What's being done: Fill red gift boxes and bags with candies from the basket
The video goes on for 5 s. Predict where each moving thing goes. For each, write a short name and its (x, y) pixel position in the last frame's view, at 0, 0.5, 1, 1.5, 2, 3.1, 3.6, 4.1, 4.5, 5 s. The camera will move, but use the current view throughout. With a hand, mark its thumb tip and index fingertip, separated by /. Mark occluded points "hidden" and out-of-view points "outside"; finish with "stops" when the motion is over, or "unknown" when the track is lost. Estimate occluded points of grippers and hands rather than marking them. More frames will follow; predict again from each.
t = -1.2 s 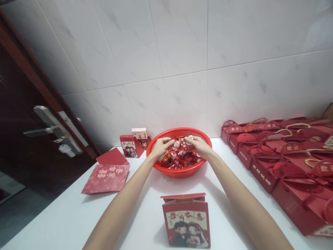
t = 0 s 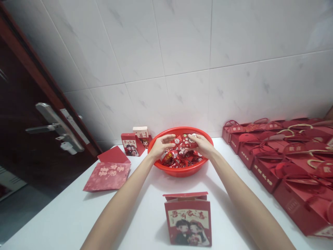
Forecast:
left hand: (177, 145)/(175, 137) (179, 148)/(177, 139) (179, 161)/(182, 156) (179, 151)/(180, 148) (178, 143)/(176, 138) (173, 149)/(184, 146) (175, 148)/(181, 136) (175, 141)/(177, 141) (172, 143)/(176, 142) (176, 144)/(179, 144)
right hand: (185, 134)/(188, 138) (184, 136)/(187, 139) (187, 134)/(190, 137) (187, 133)/(190, 137) (187, 134)/(191, 138) (194, 131)/(196, 131) stops

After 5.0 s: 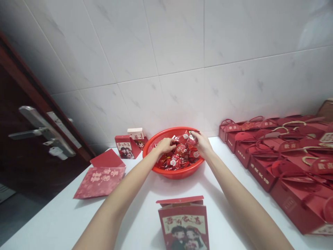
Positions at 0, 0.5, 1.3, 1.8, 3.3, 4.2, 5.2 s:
left hand: (172, 145)/(176, 145) (176, 138)/(175, 137) (172, 140)/(175, 140) (176, 161)/(175, 158) (172, 156)/(170, 157) (175, 159)/(174, 158) (171, 142)/(176, 140)

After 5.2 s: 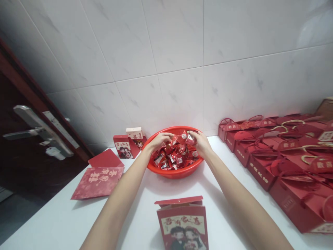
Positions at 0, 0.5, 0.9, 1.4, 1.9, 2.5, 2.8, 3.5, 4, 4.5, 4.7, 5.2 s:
left hand: (170, 142)/(175, 139) (173, 139)/(171, 136) (172, 139)/(173, 135) (175, 139)/(176, 137) (177, 143)/(177, 140) (177, 142)/(178, 135) (177, 142)/(178, 138) (177, 141)/(177, 138) (170, 137)/(173, 138) (177, 158)/(183, 154) (177, 161)/(186, 153) (181, 156)/(183, 150)

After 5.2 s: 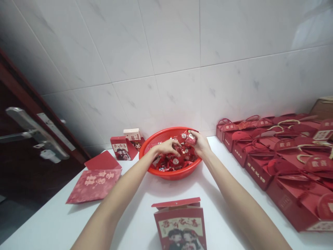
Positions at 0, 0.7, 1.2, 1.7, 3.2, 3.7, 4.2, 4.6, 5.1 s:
red gift box with cartoon wedding couple: (180, 228) (180, 228) (180, 228) (180, 228) (180, 228) (180, 228) (183, 228) (184, 203) (185, 207)
handful of red wrapped candies: (190, 138) (190, 139) (190, 139) (190, 139) (184, 138) (186, 155) (211, 162) (199, 175) (191, 174)
left hand: (179, 157)/(181, 151) (174, 145)/(176, 139) (172, 171)/(176, 167) (169, 175)/(168, 170) (176, 135)/(176, 132) (171, 159)/(169, 155) (171, 231)/(175, 232) (172, 202)/(179, 197) (178, 200)/(180, 188)
right hand: (189, 131)/(192, 131) (190, 131)/(192, 131) (189, 131)/(192, 131) (189, 131)/(191, 131) (182, 132)/(181, 131) (177, 156)/(177, 146) (199, 158)/(196, 146) (188, 177)/(184, 169) (183, 177)/(178, 174)

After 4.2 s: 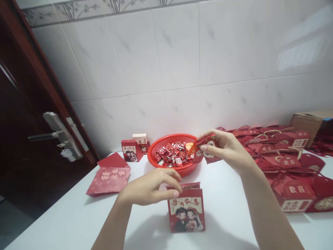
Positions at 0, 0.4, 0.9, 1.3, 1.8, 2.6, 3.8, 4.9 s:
red gift box with cartoon wedding couple: (186, 209) (187, 192) (187, 196) (186, 197) (186, 197) (186, 196) (199, 194) (199, 195)
handful of red wrapped candies: (206, 149) (199, 158) (194, 159) (187, 168) (186, 171) hidden hidden hidden
left hand: (181, 195)/(183, 199) (180, 181)/(185, 179) (183, 182)/(185, 176) (182, 191)/(188, 171) (182, 191)/(185, 173) (182, 182)/(188, 172) (188, 174)/(192, 173) (191, 176)/(193, 175)
right hand: (199, 146)/(197, 142) (192, 159)/(189, 155) (188, 161)/(185, 159) (185, 169)/(180, 169) (180, 172)/(182, 168) (183, 161)/(182, 160) (209, 169)/(204, 172) (207, 175)/(207, 178)

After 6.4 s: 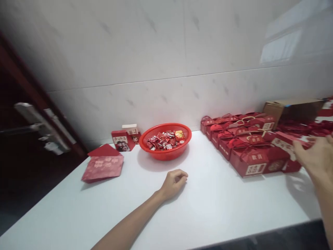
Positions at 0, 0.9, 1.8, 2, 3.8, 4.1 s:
red patterned gift bag with gold characters: (104, 168) hidden (166, 162) (171, 162) (168, 172) (168, 172)
right hand: (293, 138)/(297, 141) outside (177, 167)/(175, 162) (182, 162)/(182, 159) (181, 163)/(180, 164) (183, 154)/(182, 154)

